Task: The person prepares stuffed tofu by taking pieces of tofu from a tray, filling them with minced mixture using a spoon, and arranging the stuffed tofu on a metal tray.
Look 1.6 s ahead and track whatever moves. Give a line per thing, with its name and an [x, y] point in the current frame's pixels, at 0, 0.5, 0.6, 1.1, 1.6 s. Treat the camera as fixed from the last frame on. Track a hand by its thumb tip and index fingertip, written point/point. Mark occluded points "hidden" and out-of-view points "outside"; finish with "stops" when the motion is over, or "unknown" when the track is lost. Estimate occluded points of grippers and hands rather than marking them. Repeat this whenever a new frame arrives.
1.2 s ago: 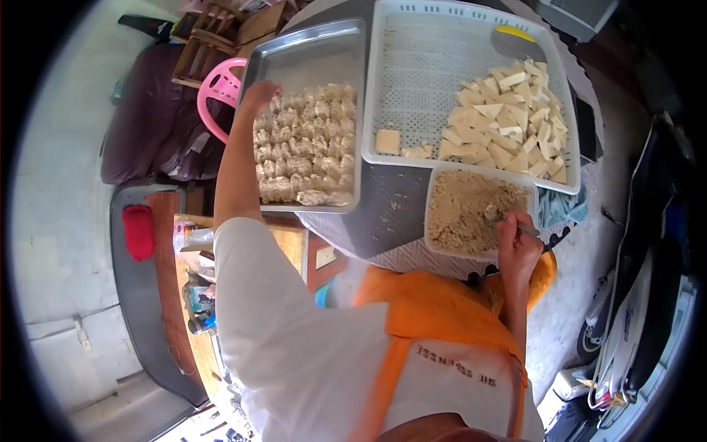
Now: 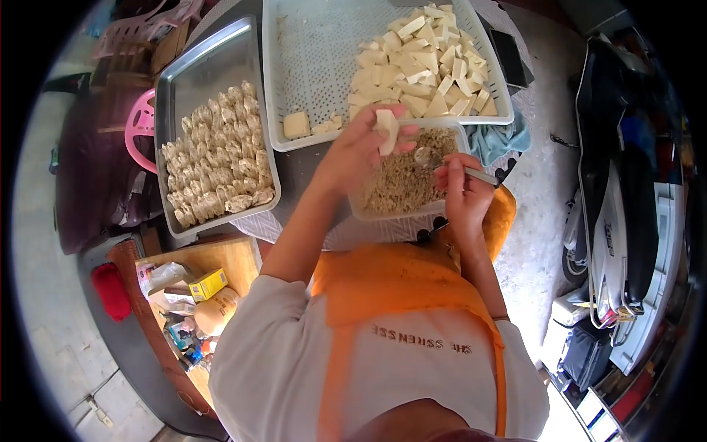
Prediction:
metal spoon: [451, 166] [441, 201] [440, 201] [424, 184] [436, 162]
triangular tofu piece: [387, 130] [400, 160] [400, 158] [402, 161] [388, 149]
left hand: [391, 129]/[396, 105] [403, 161]/[416, 139] [402, 160]/[414, 135] [399, 162]/[417, 144] [383, 147]/[396, 124]
right hand: [451, 165]/[444, 168] [432, 190]/[431, 184] [431, 193]/[430, 187] [427, 177]/[421, 174] [428, 160]/[417, 168]

